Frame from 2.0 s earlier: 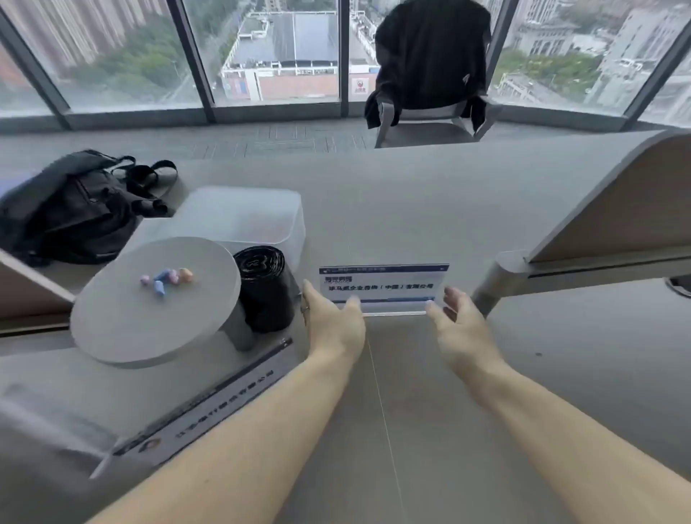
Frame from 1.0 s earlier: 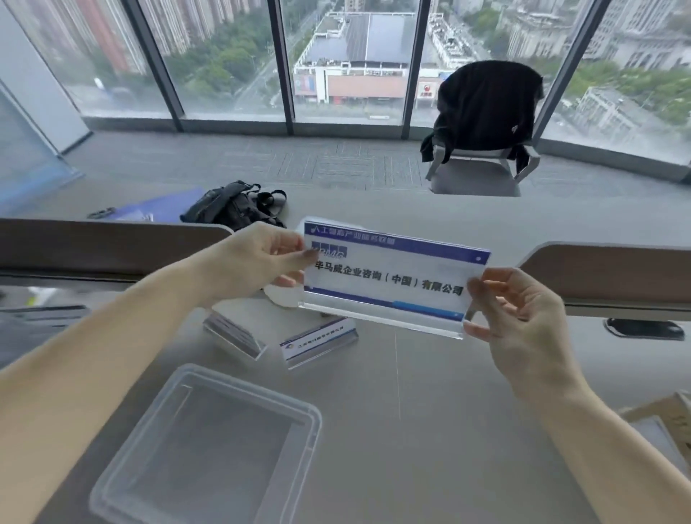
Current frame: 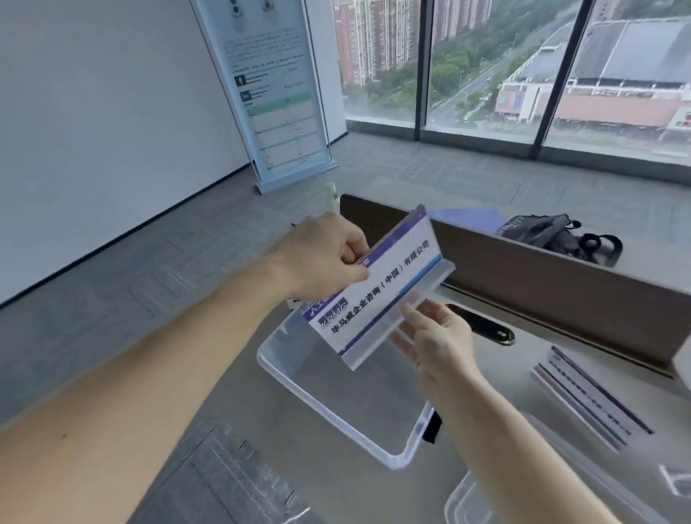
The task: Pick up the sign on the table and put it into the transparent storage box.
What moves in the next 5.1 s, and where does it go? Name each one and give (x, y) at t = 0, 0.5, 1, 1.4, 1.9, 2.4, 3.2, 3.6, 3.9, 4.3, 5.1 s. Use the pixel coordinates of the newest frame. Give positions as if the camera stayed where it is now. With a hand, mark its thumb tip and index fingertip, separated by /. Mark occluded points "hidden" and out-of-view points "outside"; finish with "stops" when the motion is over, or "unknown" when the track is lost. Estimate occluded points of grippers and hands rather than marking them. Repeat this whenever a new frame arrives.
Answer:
acrylic name sign with KPMG logo: (378, 286) (322, 337) (328, 354) (328, 345) (330, 325) (313, 339) stops
acrylic name sign with blue-yellow logo: (677, 479) (677, 479) (677, 479) (677, 479) (677, 479) (677, 479) (677, 479) (677, 479) outside outside outside
left hand: (371, 273)/(373, 268) (303, 311)/(300, 315) (305, 338)/(309, 336) (301, 334)/(309, 332) (320, 321)/(322, 304) (539, 289)/(537, 249) outside outside/(664, 452) outside outside outside
right hand: (401, 305)/(400, 297) (319, 335)/(328, 333) (326, 346)/(324, 344) (315, 341)/(315, 345) (326, 328)/(325, 332) (611, 375)/(624, 358) outside outside outside outside outside

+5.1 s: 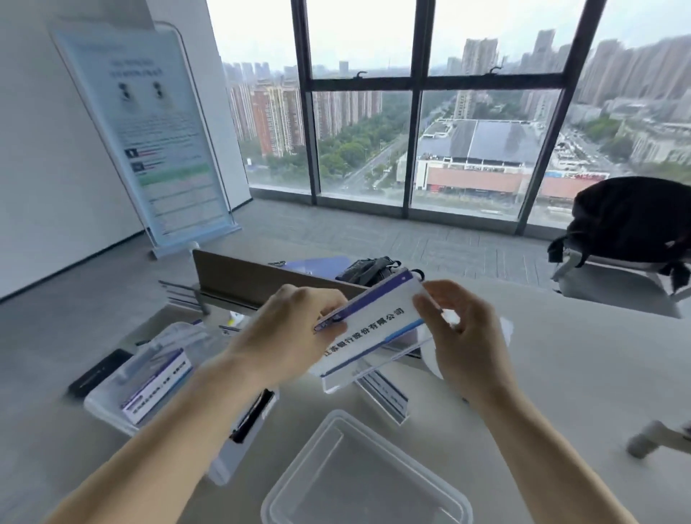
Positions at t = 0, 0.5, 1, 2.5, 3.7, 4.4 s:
acrylic name sign with blue-yellow logo: (369, 330) (169, 305) (148, 326) (184, 380) (178, 389) (178, 389)
left hand: (352, 326)/(361, 315) (143, 301)/(153, 301) (130, 305)/(120, 320) (153, 379)/(158, 382) (329, 336)/(329, 325) (362, 366)/(356, 364)
right hand: (419, 293)/(409, 289) (179, 311)/(189, 302) (169, 321)/(163, 330) (181, 379)/(168, 390) (378, 366)/(390, 361) (402, 401)/(408, 402)

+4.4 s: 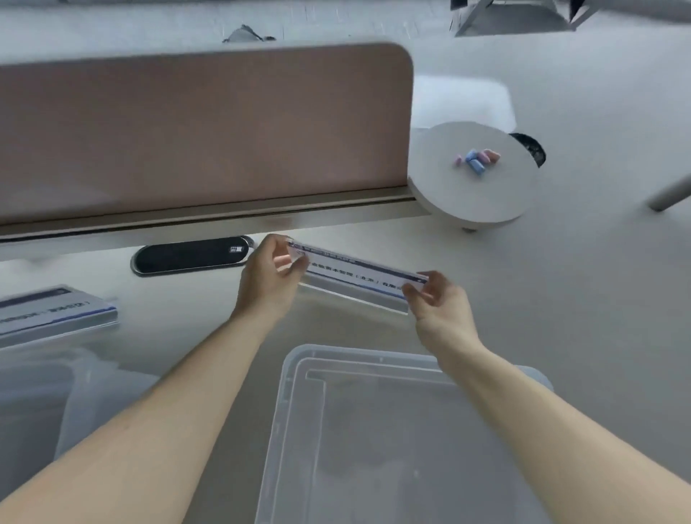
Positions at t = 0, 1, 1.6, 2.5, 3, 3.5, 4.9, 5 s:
acrylic name sign with dark logo: (354, 277) hidden hidden outside outside outside stops
acrylic name sign with square logo: (54, 317) (54, 317) (54, 317) (54, 317) (54, 317) (54, 317) outside outside

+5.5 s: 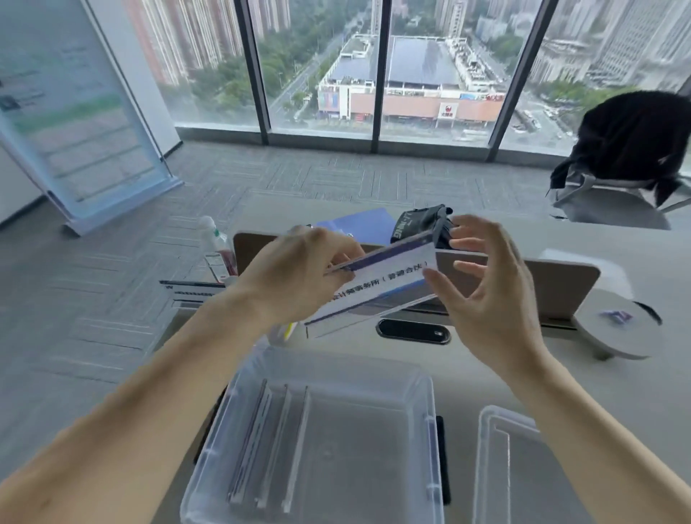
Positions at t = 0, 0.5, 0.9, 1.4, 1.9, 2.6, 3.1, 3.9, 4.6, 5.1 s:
acrylic name sign with square logo: (373, 283) (361, 424) (335, 450) (335, 431) (325, 427) (323, 415) stops
acrylic name sign with round blue logo: (226, 369) (226, 369) (226, 369) (226, 369) (226, 369) (226, 369) (226, 369) (226, 369) (224, 355) (188, 284)
left hand: (352, 269)/(366, 265) (349, 398)/(352, 405) (329, 439)/(322, 451) (331, 445)/(329, 452) (321, 442)/(317, 456) (329, 437)/(312, 423) (168, 351)/(162, 329) (196, 375)/(188, 345) (196, 378)/(200, 355) (147, 288)/(155, 283)
right hand: (430, 268)/(452, 225) (385, 411)/(373, 418) (353, 452)/(341, 453) (346, 446)/(337, 447) (336, 445)/(328, 446) (350, 431)/(354, 429) (294, 320)/(293, 322) (232, 318)/(240, 302) (250, 341)/(244, 340) (231, 275)/(224, 275)

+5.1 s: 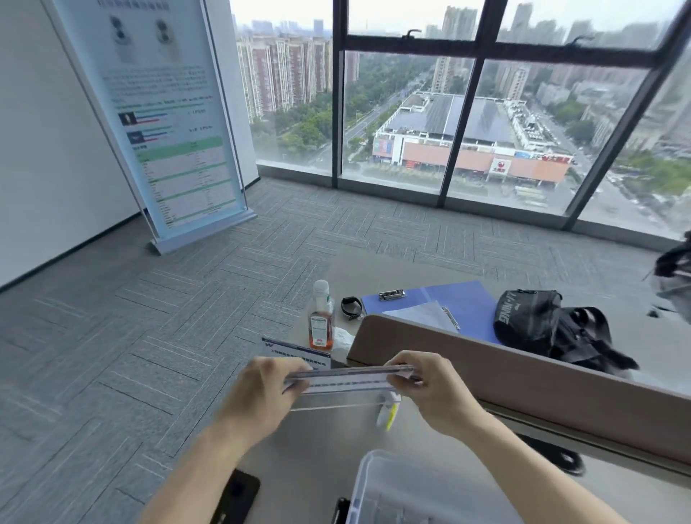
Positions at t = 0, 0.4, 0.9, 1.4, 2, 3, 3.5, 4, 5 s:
acrylic name sign with round blue logo: (348, 385) (455, 389) outside outside outside outside stops
acrylic name sign with W logo: (297, 353) (297, 353) (297, 353) (297, 353) (297, 353) (297, 353) (297, 353) (297, 353) (278, 370)
left hand: (306, 383)/(313, 378) (436, 367)/(436, 346) outside outside outside outside (358, 394)/(353, 390) (243, 331)/(236, 318) (258, 379)/(249, 387)
right hand: (393, 382)/(389, 382) (496, 377)/(488, 375) outside outside outside outside (442, 422)/(443, 386) (300, 359)/(316, 339) (313, 387)/(326, 379)

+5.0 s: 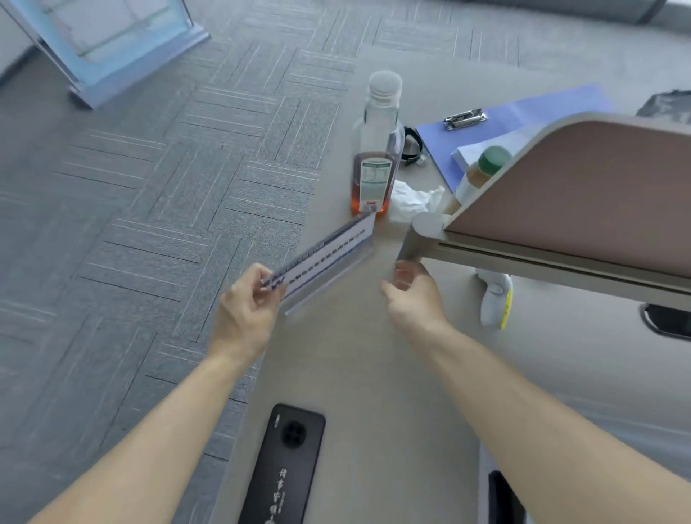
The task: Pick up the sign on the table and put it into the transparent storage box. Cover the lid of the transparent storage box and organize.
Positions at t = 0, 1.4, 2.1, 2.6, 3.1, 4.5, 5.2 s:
acrylic name sign with W logo: (322, 263) hidden hidden outside outside outside outside

